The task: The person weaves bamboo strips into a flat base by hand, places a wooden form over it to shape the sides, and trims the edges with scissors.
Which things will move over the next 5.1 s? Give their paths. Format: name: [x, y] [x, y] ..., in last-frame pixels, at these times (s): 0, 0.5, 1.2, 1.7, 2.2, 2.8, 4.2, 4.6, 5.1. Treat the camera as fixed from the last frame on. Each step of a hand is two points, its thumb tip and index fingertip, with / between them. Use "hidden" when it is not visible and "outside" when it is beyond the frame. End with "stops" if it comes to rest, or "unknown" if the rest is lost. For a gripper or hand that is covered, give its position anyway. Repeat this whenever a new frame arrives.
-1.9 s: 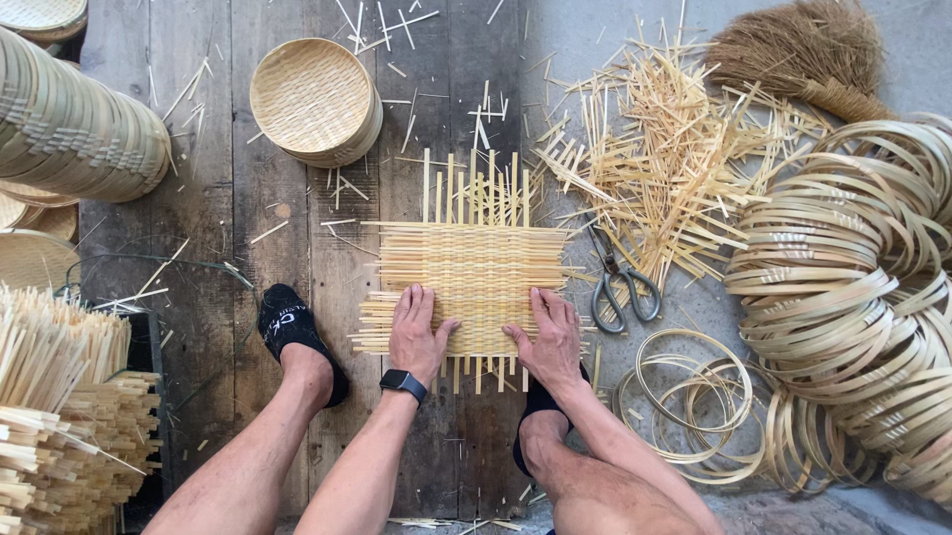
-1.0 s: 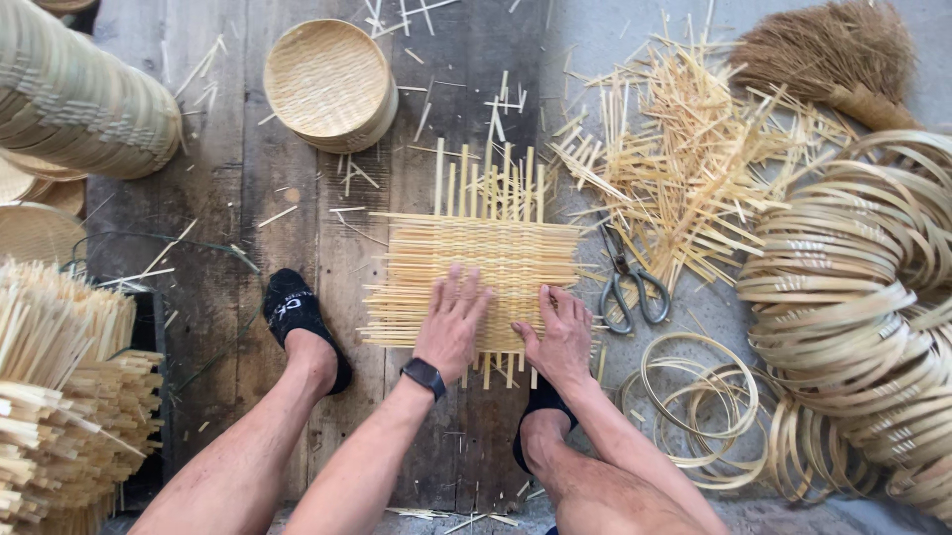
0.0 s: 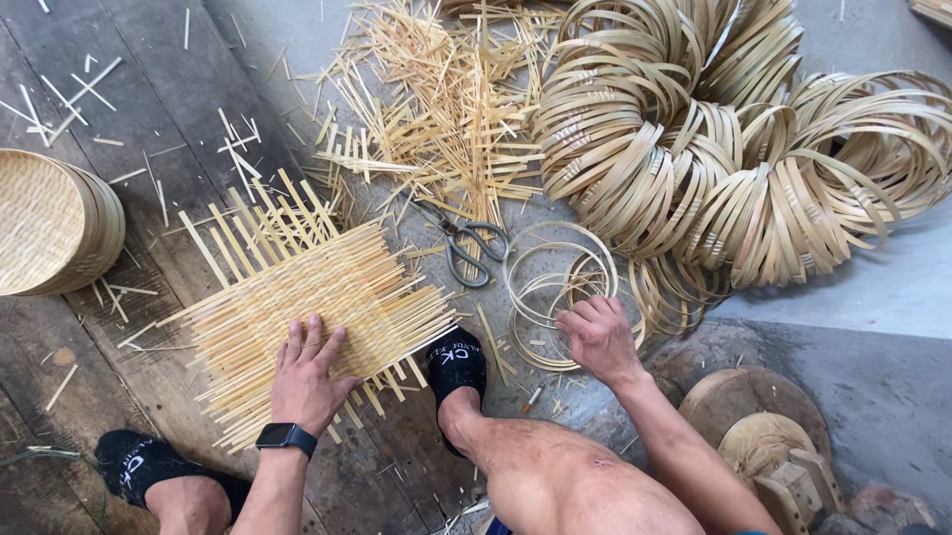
thin bamboo hoop: [561, 275] [390, 350] [397, 425] [410, 404] [333, 368] [315, 363] [310, 315] stops
left hand: [360, 377]/[340, 325] [332, 284]/[351, 283] [294, 295]/[328, 356] [296, 291]/[338, 336] [244, 303]/[274, 322] [235, 322]/[253, 347] [276, 342]/[263, 332] [277, 334]/[265, 333] [273, 332]/[264, 330]
right hand: [563, 324]/[560, 320] [441, 311]/[430, 268] [351, 350]/[333, 342] [340, 340]/[340, 326] [364, 239]/[380, 271] [363, 237]/[385, 272] [373, 278]/[373, 268] stops

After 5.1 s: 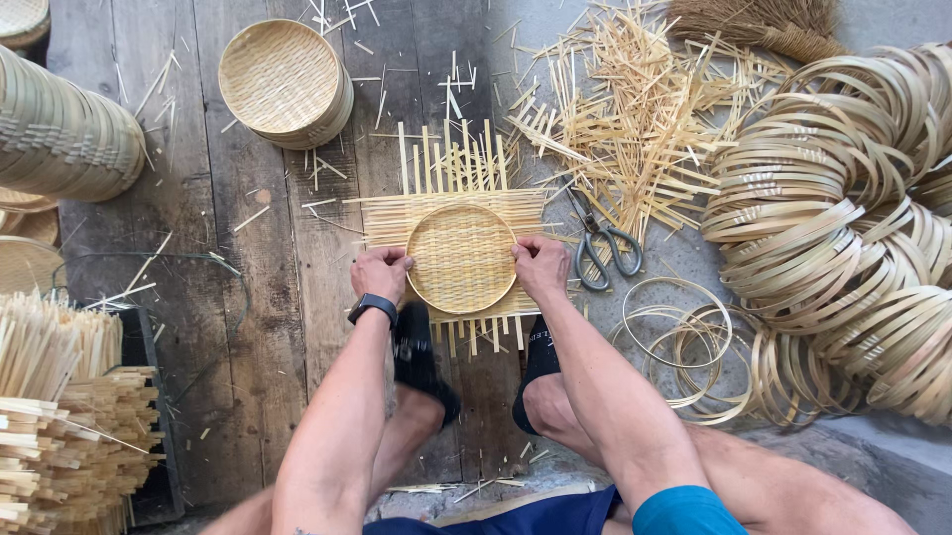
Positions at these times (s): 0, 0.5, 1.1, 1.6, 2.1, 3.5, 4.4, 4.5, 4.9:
woven bamboo mat shaped into a round tray: [460, 254] [460, 254] [469, 229] [476, 228] [477, 228] [475, 234] [480, 248] [475, 256] [486, 235]
thin bamboo hoop: [461, 257] [462, 251] [474, 253] [480, 257] [479, 258] [474, 256] [481, 259] [475, 263] [482, 234]
left hand: [408, 258]/[401, 252] [410, 255]/[402, 251] [455, 211]/[450, 200] [477, 207]/[476, 204] [476, 208]/[474, 203] [474, 202]/[459, 212] [436, 226]/[433, 226] [441, 225]/[427, 212] [475, 237]/[473, 209]
right hand: [516, 246]/[520, 240] [515, 244]/[521, 239] [445, 308]/[443, 239] [449, 313]/[447, 260] [446, 313]/[440, 263] [492, 177]/[482, 185] [484, 183]/[487, 188] [537, 174]/[538, 183] [724, 233]/[727, 224]

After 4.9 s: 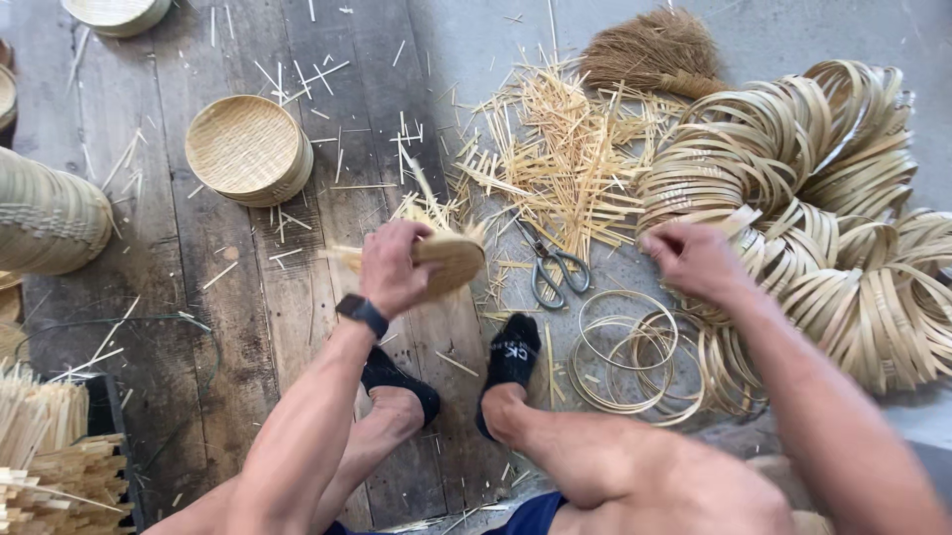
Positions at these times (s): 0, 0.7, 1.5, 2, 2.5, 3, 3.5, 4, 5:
woven bamboo mat shaped into a round tray: [434, 262] [415, 291] [432, 279] [437, 274] [445, 282] [447, 288] [436, 279] stops
thin bamboo hoop: [437, 263] [415, 293] [432, 280] [437, 275] [445, 282] [447, 288] [436, 279] stops
round wooden form: [443, 269] [417, 288] [434, 278] [441, 274] [449, 283] [452, 291] [441, 282] [444, 280] [433, 281]
large metal scissors: [549, 263] [550, 271] [529, 296] [515, 277] [519, 268] [520, 262] [521, 269] [511, 269] [509, 265]
left hand: [432, 266]/[427, 241] [458, 297]/[412, 257] [470, 302]/[434, 253] [468, 298]/[445, 252] [466, 315]/[464, 264] [460, 323]/[468, 277] [477, 301]/[436, 262] [465, 310]/[445, 260] [458, 312]/[427, 259]
right hand: [646, 245]/[650, 237] [555, 305]/[570, 282] [526, 319]/[545, 296] [531, 285]/[539, 278] [531, 281]/[541, 263] [525, 276]/[540, 256] [528, 278]/[539, 261] [533, 280]/[538, 270] [532, 271]/[536, 266]

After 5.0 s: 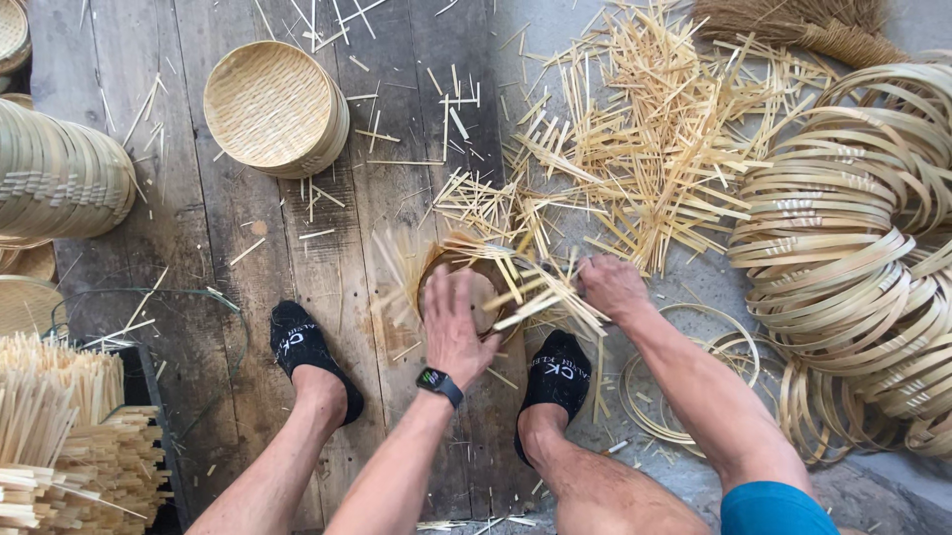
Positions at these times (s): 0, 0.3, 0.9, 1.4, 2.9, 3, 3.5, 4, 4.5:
woven bamboo mat shaped into a round tray: [469, 294] [473, 294] [478, 295] [477, 296] [472, 302] [470, 305] [470, 305] [482, 315] [495, 313]
thin bamboo hoop: [469, 294] [473, 294] [478, 295] [477, 296] [472, 302] [470, 305] [470, 305] [482, 315] [495, 313]
round wooden form: [469, 296] [473, 294] [478, 295] [478, 296] [477, 302] [475, 305] [474, 306] [483, 317] [496, 315]
large metal scissors: [558, 273] [550, 262] [552, 277] [547, 276] [529, 265] [531, 269] [610, 232] [624, 275] [624, 268]
left hand: [495, 330]/[463, 272] [511, 306]/[453, 267] [492, 330]/[478, 264] [506, 312]/[467, 255] [499, 334]/[501, 268] [493, 340]/[502, 275] [490, 343]/[503, 282] [469, 276]/[454, 263] [492, 270]/[482, 258]
right hand: [583, 277]/[588, 271] [571, 272]/[578, 261] [567, 283]/[580, 267] [571, 273]/[576, 264] [569, 283]/[568, 262] [570, 286]/[566, 259] [596, 225]/[599, 222] [606, 289]/[614, 284] [527, 277]/[531, 276]

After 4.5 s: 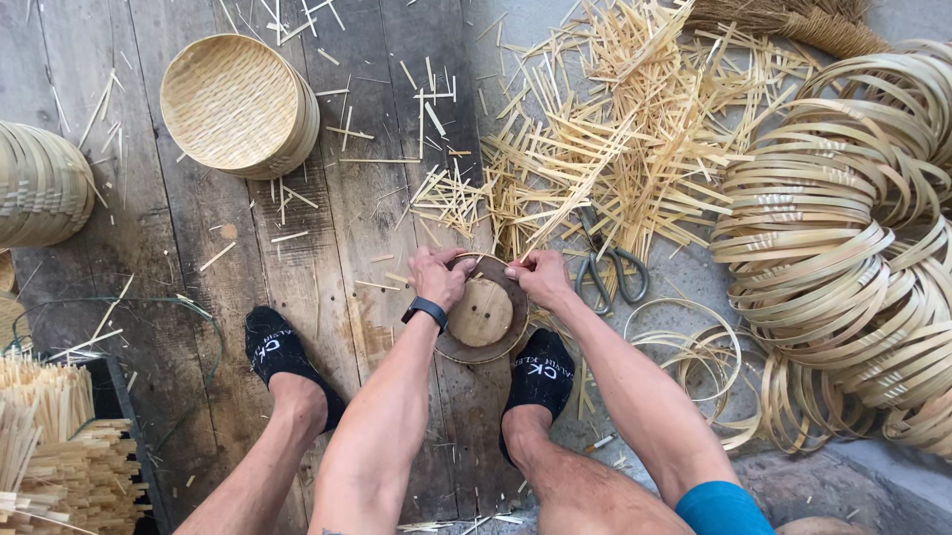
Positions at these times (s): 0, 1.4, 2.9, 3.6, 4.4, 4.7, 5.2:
woven bamboo mat shaped into a round tray: [478, 308] [475, 303] [410, 289] [222, 103] [201, 115] stops
thin bamboo hoop: [478, 308] [475, 303] [410, 289] [222, 103] [201, 115] stops
round wooden form: [479, 309] [475, 306] [530, 338] [508, 344] [447, 301] [455, 338] [408, 352]
left hand: [472, 265]/[462, 253] [466, 345]/[466, 339] [466, 317]/[454, 290] [263, 173]/[269, 151] [176, 309]/[155, 265] outside outside
right hand: [509, 270]/[513, 268] [514, 325]/[513, 329] [575, 332]/[551, 312] [562, 343]/[542, 325] [503, 287]/[489, 280] [559, 301]/[536, 309] [519, 325]/[510, 330]

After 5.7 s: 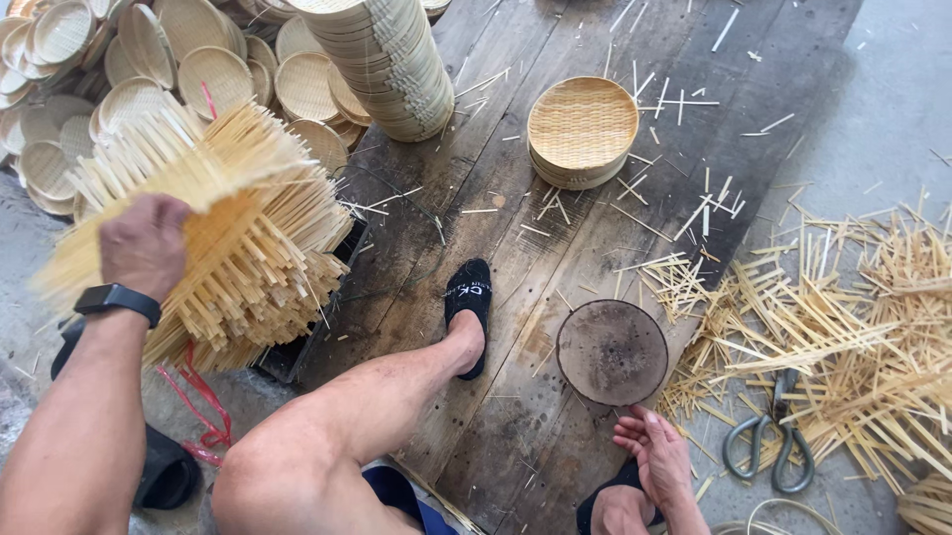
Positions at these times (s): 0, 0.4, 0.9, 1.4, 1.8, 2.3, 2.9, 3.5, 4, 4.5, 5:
flat woven bamboo mat: [171, 201] [334, 159] [594, 334] [586, 339] [594, 334] [597, 329] [600, 328] [596, 332] [596, 330] [600, 329] [590, 320]
flat woven bamboo mat: hidden [431, 124] [509, 170] [509, 170] [509, 170] [529, 155] [433, 131] [482, 151] stops
left hand: [182, 205]/[177, 213] [409, 217]/[408, 209] [579, 416]/[583, 388] [574, 359]/[559, 316] [577, 355]/[564, 314] [576, 208]/[564, 163] [486, 234]/[474, 219] [571, 346]/[563, 304] [578, 351]/[563, 306] [584, 356]/[587, 307] [579, 375]/[617, 347]
right hand: [652, 417]/[634, 410] [653, 411]/[629, 402] [664, 399]/[665, 388] [665, 392]/[668, 380] [626, 379]/[662, 354] [625, 377]/[658, 350] [627, 374]/[659, 348] [627, 378]/[665, 353] [626, 375]/[664, 356] [629, 376]/[668, 357] [683, 404]/[715, 392]

